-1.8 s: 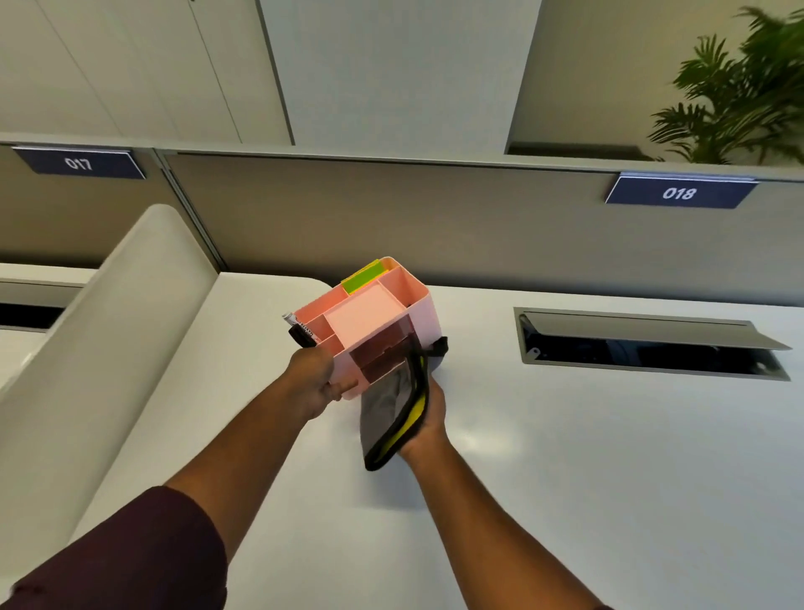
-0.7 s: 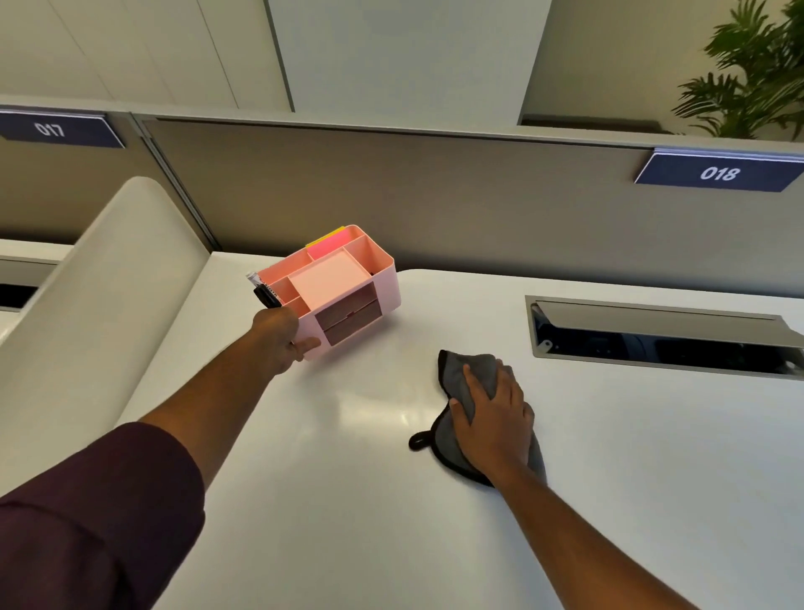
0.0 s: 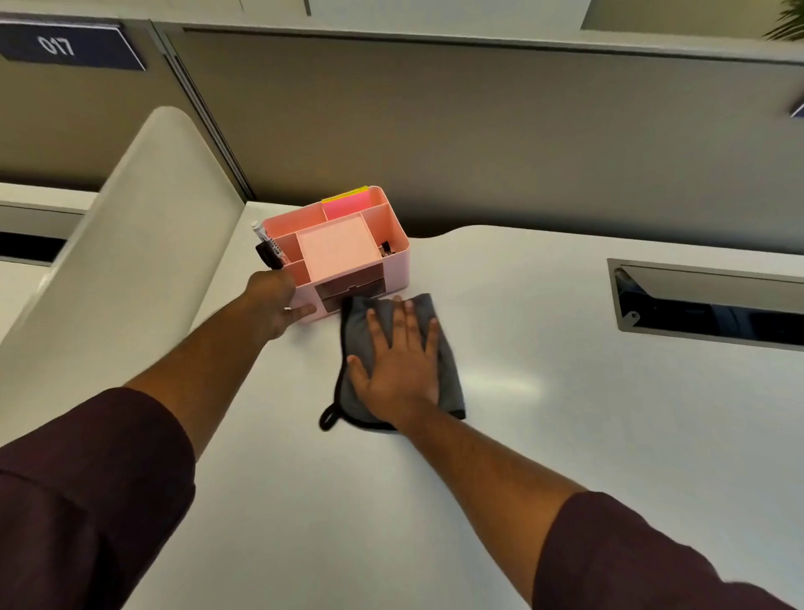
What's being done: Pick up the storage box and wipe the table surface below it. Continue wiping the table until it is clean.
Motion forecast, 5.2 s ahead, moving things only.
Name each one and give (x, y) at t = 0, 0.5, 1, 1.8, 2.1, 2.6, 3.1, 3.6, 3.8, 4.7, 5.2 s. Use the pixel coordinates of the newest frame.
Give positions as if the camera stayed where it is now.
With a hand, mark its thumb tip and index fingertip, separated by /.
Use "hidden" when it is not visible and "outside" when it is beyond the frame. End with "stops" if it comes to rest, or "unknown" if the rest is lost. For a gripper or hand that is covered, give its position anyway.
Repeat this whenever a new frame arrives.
gray cleaning cloth: (397, 363) (360, 477) (462, 391) (600, 454) outside (635, 597) outside (520, 368) (402, 400) outside outside
left hand: (300, 282)/(299, 270) (292, 296)/(284, 288) (324, 451)/(303, 418) (374, 563)/(343, 508) (367, 592)/(345, 527) outside/(351, 567) (377, 587)/(340, 519) (377, 564)/(340, 499) (368, 559)/(328, 498) outside/(431, 562) outside/(532, 592)
right hand: (355, 355)/(376, 312) (340, 501)/(315, 447) (419, 386)/(436, 341) (562, 440)/(585, 396) outside/(435, 599) (598, 573)/(638, 526) (617, 598)/(639, 541) (487, 357)/(516, 323) (357, 404)/(366, 353) outside/(530, 554) (622, 602)/(641, 557)

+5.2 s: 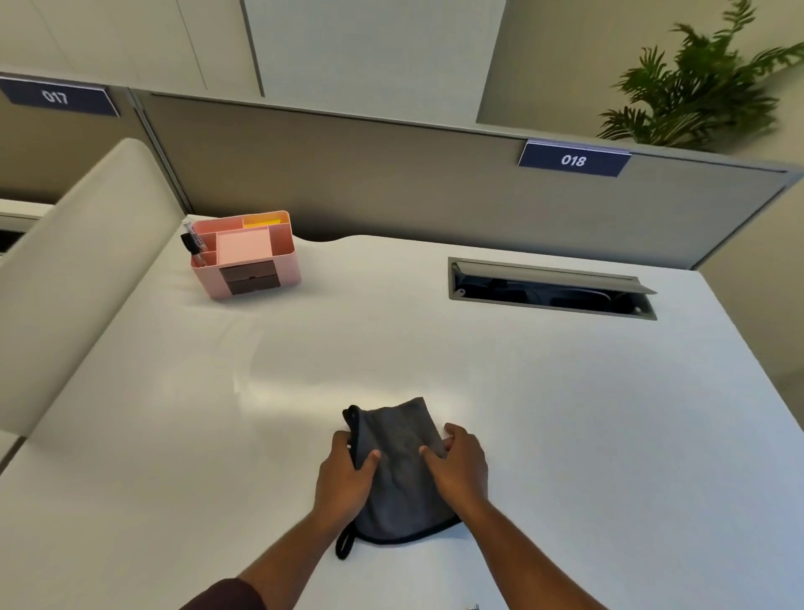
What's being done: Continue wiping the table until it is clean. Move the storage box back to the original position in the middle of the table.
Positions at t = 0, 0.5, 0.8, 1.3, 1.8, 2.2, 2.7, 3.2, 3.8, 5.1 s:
pink desk organizer box: (245, 255) (245, 255) (245, 255) (245, 255) (245, 255) (245, 255) (245, 255) (252, 257) (282, 248) (410, 267)
gray cleaning cloth: (402, 473) (470, 410) (522, 376) (541, 356) stops
left hand: (377, 450)/(362, 442) (439, 375)/(438, 380) (486, 353)/(481, 340) (506, 341)/(487, 313) (514, 364)/(509, 328) (451, 347)/(442, 329) (298, 308)/(291, 303) (196, 251)/(177, 271) (232, 239)/(243, 255) (374, 254)/(379, 264)
right hand: (421, 445)/(442, 426) (525, 393)/(518, 393) (571, 365)/(568, 358) (582, 346)/(589, 331) (535, 352)/(546, 327) (494, 334)/(507, 312) (360, 307)/(375, 293) (277, 239)/(289, 248) (320, 239)/(315, 251) (450, 269)/(448, 273)

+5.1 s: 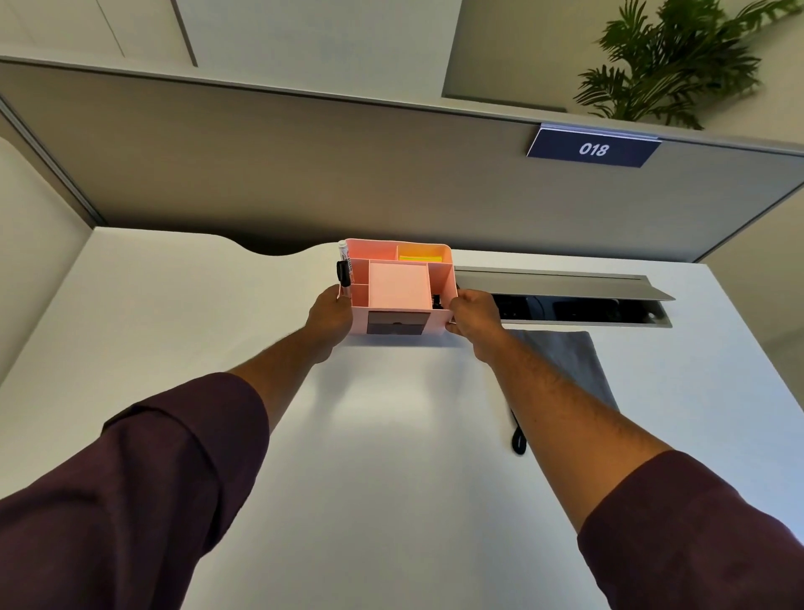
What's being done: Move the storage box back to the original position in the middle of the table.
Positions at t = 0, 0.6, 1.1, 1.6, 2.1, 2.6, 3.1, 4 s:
left hand: (354, 281)/(359, 289) (348, 287)/(352, 301) (349, 282)/(353, 295) (385, 349)/(378, 349) (512, 367)/(493, 372) (526, 357)/(510, 363) (513, 350)/(493, 330) (531, 382)/(511, 342)
right hand: (449, 292)/(447, 298) (455, 291)/(455, 302) (455, 288)/(452, 299) (508, 326)/(499, 325) (599, 366)/(596, 358) (590, 354)/(591, 356) (588, 338)/(593, 327) (553, 367)/(560, 339)

